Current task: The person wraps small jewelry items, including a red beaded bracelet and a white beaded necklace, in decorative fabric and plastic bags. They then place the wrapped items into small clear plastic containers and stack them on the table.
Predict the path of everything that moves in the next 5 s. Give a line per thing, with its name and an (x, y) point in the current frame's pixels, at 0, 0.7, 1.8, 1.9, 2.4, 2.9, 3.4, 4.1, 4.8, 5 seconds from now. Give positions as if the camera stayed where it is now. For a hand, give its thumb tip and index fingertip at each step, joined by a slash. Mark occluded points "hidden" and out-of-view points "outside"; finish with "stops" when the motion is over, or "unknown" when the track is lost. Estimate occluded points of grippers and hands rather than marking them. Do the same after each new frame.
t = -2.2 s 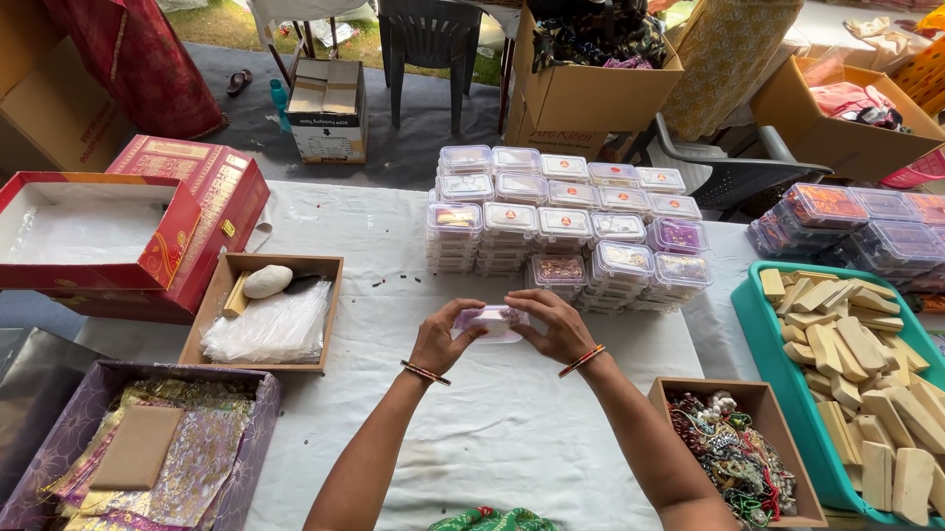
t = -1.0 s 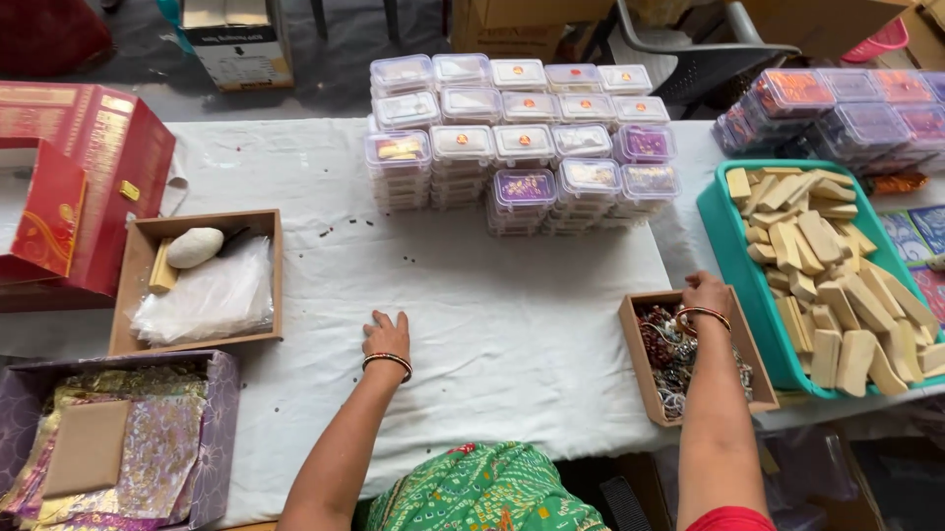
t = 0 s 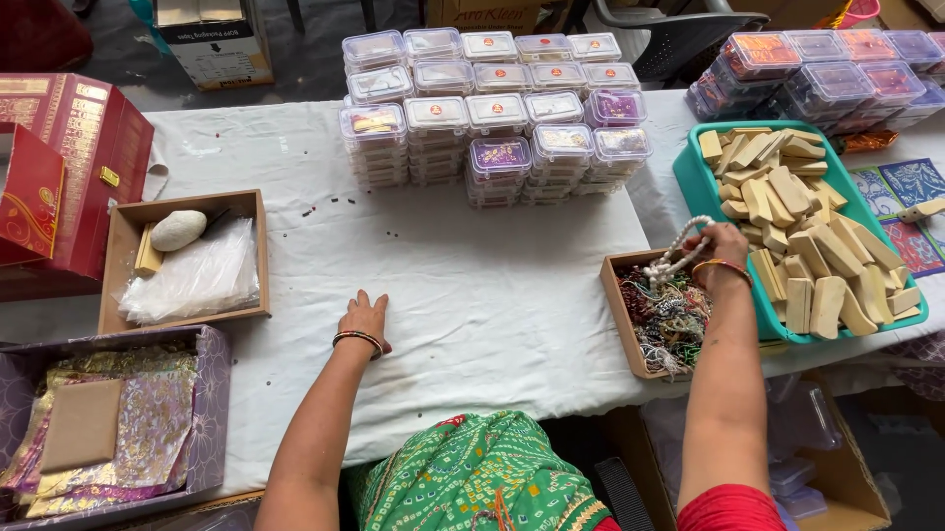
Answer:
white beaded necklace: (681, 248) (522, 255) (460, 258) (485, 264) (792, 237) (655, 284) stops
green beaded string with pendant: hidden hidden hidden hidden hidden hidden (667, 250) (427, 248) (425, 255) (412, 247)
left hand: (388, 353)/(384, 294) (496, 265)/(487, 222) (450, 264)/(450, 252) (475, 267)/(477, 254) (400, 297)/(386, 283) (404, 297)/(389, 285) (390, 313)/(377, 299) (419, 236)/(413, 243) (416, 235)/(424, 249) (401, 216)/(410, 215)
right hand: (706, 227)/(703, 224) (481, 240)/(490, 231) (488, 261)/(481, 229) (483, 276)/(477, 246) (800, 206)/(807, 200) (666, 288)/(654, 270) (684, 226)/(682, 224) (438, 216)/(441, 215) (429, 236)/(433, 234) (428, 248)/(431, 250)

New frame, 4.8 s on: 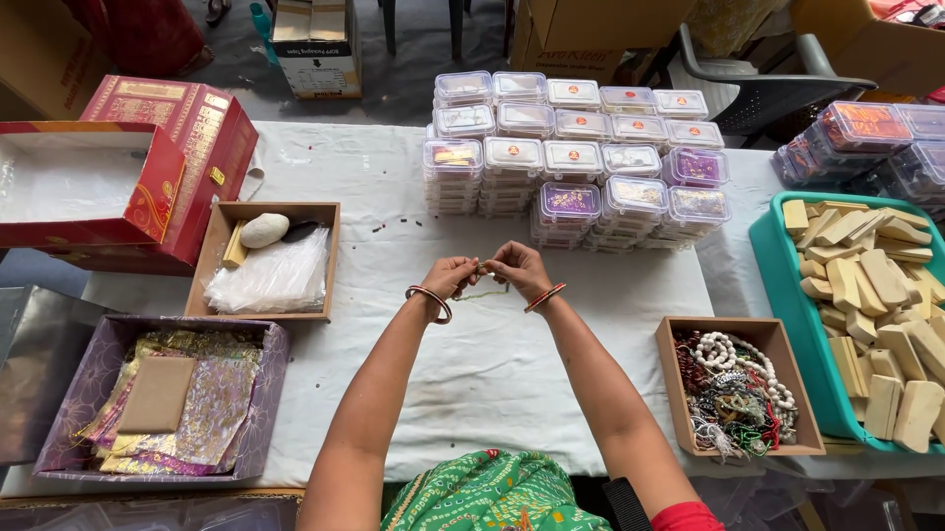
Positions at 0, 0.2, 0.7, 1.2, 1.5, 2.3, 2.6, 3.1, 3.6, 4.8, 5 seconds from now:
green beaded string with pendant: (481, 280) (471, 271) (472, 253) (476, 291) (481, 272) (473, 292) (471, 289) (465, 303) (474, 313) (480, 327) (479, 328)
left hand: (476, 260)/(482, 274) (465, 241)/(474, 241) (473, 262)/(479, 250) (474, 279)/(478, 287) (477, 273)/(484, 263) (475, 285)/(471, 289) (471, 288)/(472, 289) (460, 296)/(457, 293) (361, 270)/(357, 253) (276, 264)/(282, 258) (272, 255)/(279, 246)
right hand: (489, 262)/(493, 261) (486, 274)/(488, 277) (486, 272)/(486, 272) (486, 277)/(490, 274) (491, 277)/(490, 278) (476, 288)/(468, 271) (481, 285)/(477, 277) (466, 292)/(457, 281) (479, 306)/(472, 297) (485, 320)/(479, 310) (485, 321)/(479, 311)

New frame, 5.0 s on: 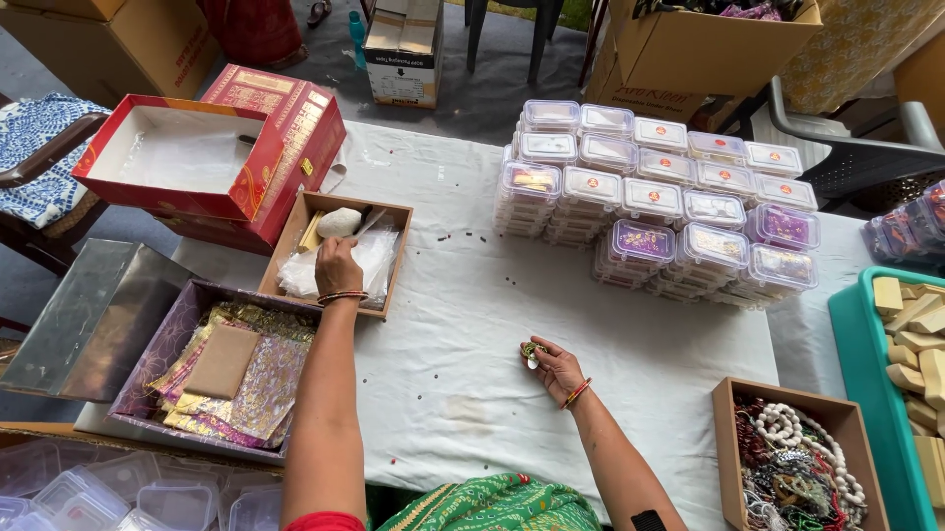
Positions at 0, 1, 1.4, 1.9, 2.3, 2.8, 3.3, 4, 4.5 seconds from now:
green beaded string with pendant: (529, 353) (531, 354) (540, 338) (539, 349) (518, 362) (515, 355) hidden hidden (544, 328)
small clear plastic bag: (369, 226) (372, 235) (482, 327) (468, 327) (468, 330) (484, 343) (496, 344) (510, 328) (530, 324)
left hand: (345, 248)/(353, 241) (384, 254)/(374, 253) (483, 309)/(488, 300) (493, 338)/(488, 327) (489, 346)/(483, 338) (491, 343)/(484, 338) (489, 335)/(498, 335) (507, 314)/(513, 319) (518, 321)/(527, 321)
right hand: (537, 347)/(531, 336) (539, 347)/(533, 336) (547, 332)/(544, 321) (546, 342)/(542, 333) (517, 356)/(512, 346) (513, 358)/(506, 338) (518, 361)/(502, 352) (521, 328)/(514, 317) (547, 327)/(536, 319)

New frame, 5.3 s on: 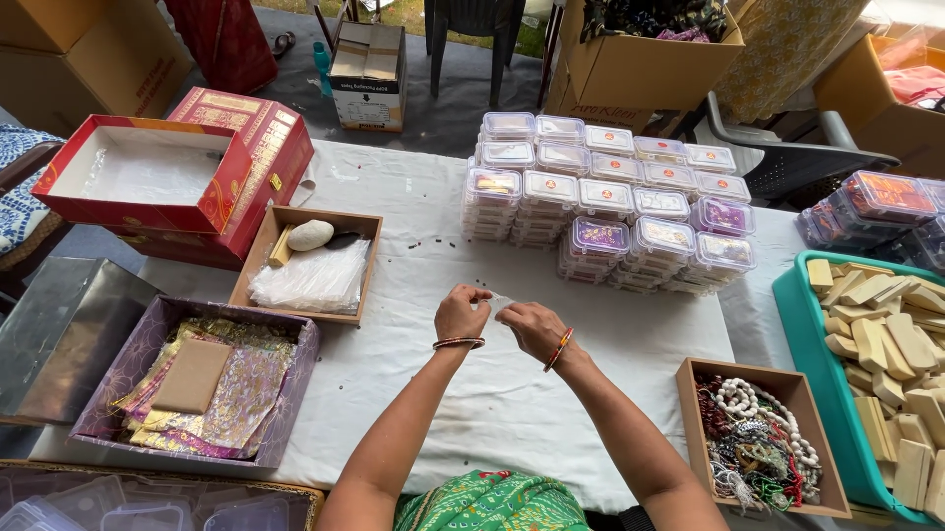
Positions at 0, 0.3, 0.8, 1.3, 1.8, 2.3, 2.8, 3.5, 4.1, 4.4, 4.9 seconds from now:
small clear plastic bag: (498, 305) (494, 305) (494, 310) (496, 318) (498, 316) (493, 309) (495, 303) (503, 286) (503, 283) (503, 290) (493, 301)
left hand: (480, 302)/(488, 298) (492, 313)/(497, 302) (499, 310)/(500, 297) (492, 318)/(499, 315) (489, 309)/(500, 303) (485, 303)/(501, 297) (493, 289)/(506, 282) (504, 307)/(505, 281) (500, 299)/(499, 293) (495, 285)/(494, 280) (488, 289)/(487, 286)
right hand: (505, 320)/(500, 318) (504, 304)/(497, 298) (498, 315)/(496, 308) (491, 325)/(501, 309) (508, 328)/(499, 308) (501, 324)/(494, 306) (500, 308)/(498, 295) (514, 292)/(517, 274) (508, 288)/(511, 274) (513, 283)/(511, 275) (497, 312)/(492, 288)

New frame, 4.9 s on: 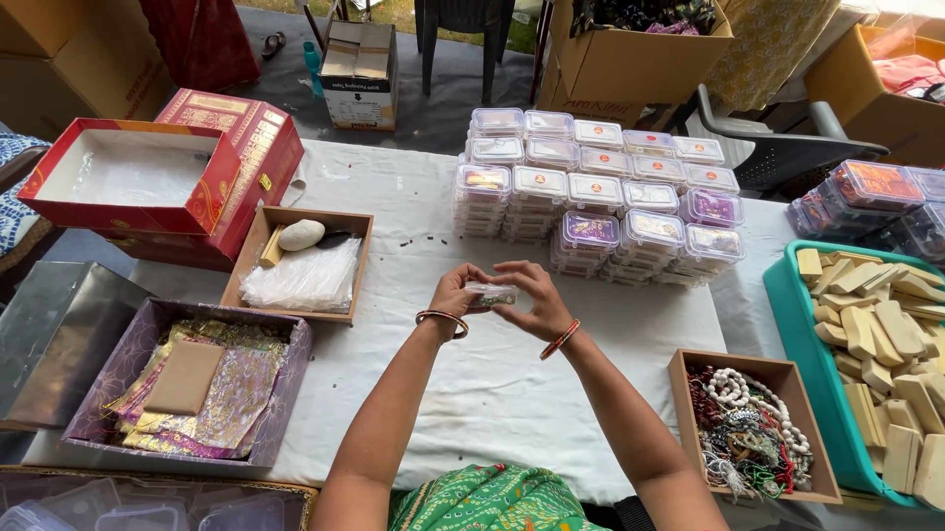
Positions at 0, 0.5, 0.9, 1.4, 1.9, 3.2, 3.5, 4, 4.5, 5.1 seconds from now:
green beaded string with pendant: (495, 298) (499, 317) (499, 367) (503, 362) (503, 360) (519, 321) (520, 335) (521, 358) (508, 367) hidden
small clear plastic bag: (492, 295) (498, 314) (498, 365) (503, 362) (503, 358) (519, 316) (514, 316) (521, 357) (509, 368) hidden
white and gold fabric pouch: (238, 395) (238, 395) (238, 395) (244, 387) (251, 337) (480, 295) (481, 295) (490, 328) (494, 328) (476, 324)
left hand: (487, 283)/(485, 280) (487, 309)/(482, 303) (289, 381)/(277, 353) (236, 416)/(236, 401) (309, 284)/(313, 292) (501, 342)/(498, 334) (493, 341)/(494, 340) (504, 354)/(495, 328) (494, 338)/(490, 338) (480, 356)/(467, 327)
right hand: (496, 306)/(491, 282) (496, 320)/(494, 300) (501, 356)/(499, 356) (510, 356)/(506, 355) (507, 349)/(504, 349) (527, 313)/(526, 313) (521, 320)/(521, 312) (525, 343)/(528, 342) (516, 357)/(517, 355) (506, 340)/(514, 336)

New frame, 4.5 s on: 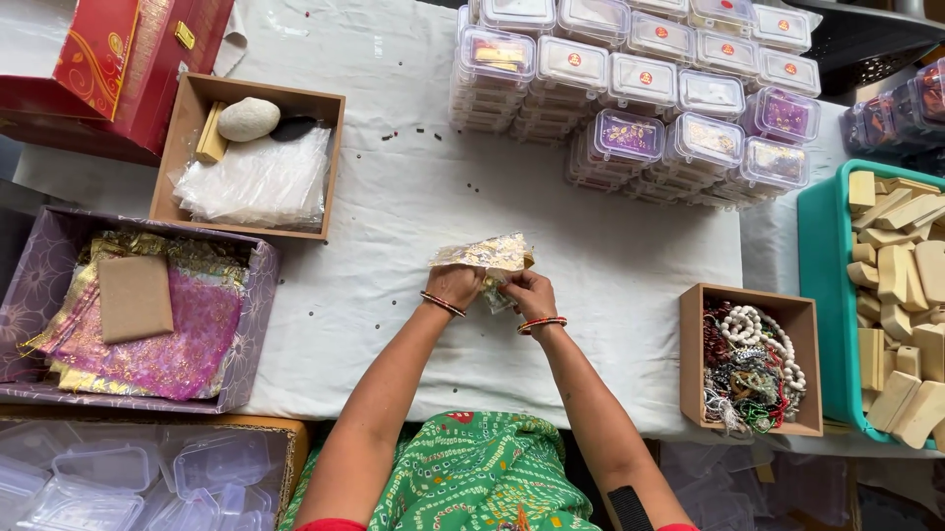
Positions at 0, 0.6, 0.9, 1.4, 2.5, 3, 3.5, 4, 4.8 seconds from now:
white and gold fabric pouch: (484, 255) (463, 247) (460, 255) (457, 247) (445, 222) (445, 219) (450, 226) (438, 205) (478, 236)
left hand: (482, 263)/(476, 260) (464, 281)/(451, 248) (470, 295)/(445, 253) (465, 298)/(446, 234) (457, 289)/(442, 237) (455, 290)/(437, 238) (451, 290)/(440, 241) (465, 230)/(450, 211) (430, 229)/(441, 217)
right hand: (505, 283)/(505, 281) (493, 262)/(502, 257) (482, 282)/(483, 269) (461, 277)/(450, 245) (444, 253)/(437, 223) (440, 246)/(440, 217) (443, 260)/(444, 228) (466, 223)/(468, 219) (516, 219)/(515, 210)

